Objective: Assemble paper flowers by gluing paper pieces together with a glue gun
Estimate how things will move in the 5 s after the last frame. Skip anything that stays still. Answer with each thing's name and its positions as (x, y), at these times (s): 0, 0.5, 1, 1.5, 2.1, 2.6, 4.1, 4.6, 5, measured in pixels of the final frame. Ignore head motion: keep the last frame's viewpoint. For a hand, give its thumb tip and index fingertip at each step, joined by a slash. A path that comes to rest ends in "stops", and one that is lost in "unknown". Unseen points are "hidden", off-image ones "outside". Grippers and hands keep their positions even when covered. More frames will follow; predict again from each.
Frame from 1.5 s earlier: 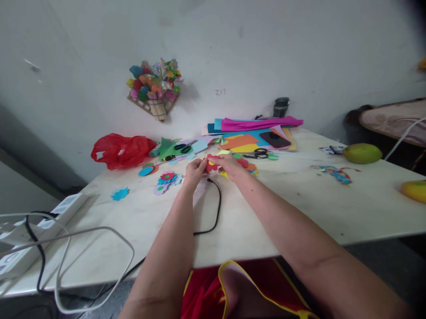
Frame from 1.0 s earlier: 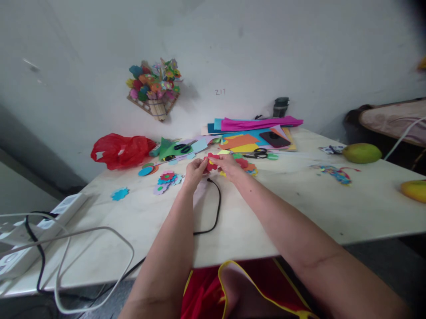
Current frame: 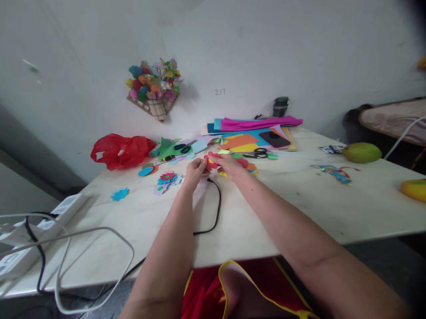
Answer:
left hand: (211, 157)/(207, 166) (212, 159)/(209, 167) (211, 160)/(208, 167) (212, 161)/(207, 167) (210, 162)/(207, 168) (210, 164)/(207, 169) (209, 167)/(207, 170) stops
right hand: (208, 155)/(210, 160) (209, 155)/(215, 159) (208, 158)/(215, 162) (211, 154)/(215, 161) (210, 157)/(214, 162) (210, 160)/(213, 161) (209, 161)/(213, 164) (207, 164)/(212, 165) (211, 156)/(215, 163)

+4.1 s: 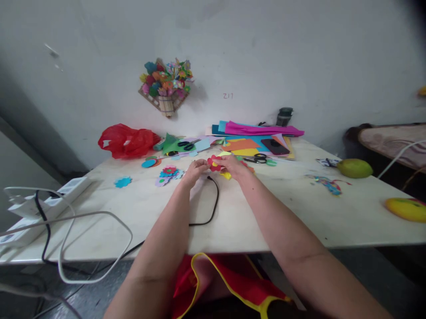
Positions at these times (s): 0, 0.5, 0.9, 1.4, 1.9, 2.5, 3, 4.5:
left hand: (211, 165)/(208, 168) (211, 166)/(209, 169) (210, 165)/(207, 168) (213, 163)/(209, 168) (212, 158)/(207, 167) (210, 158)/(204, 166) stops

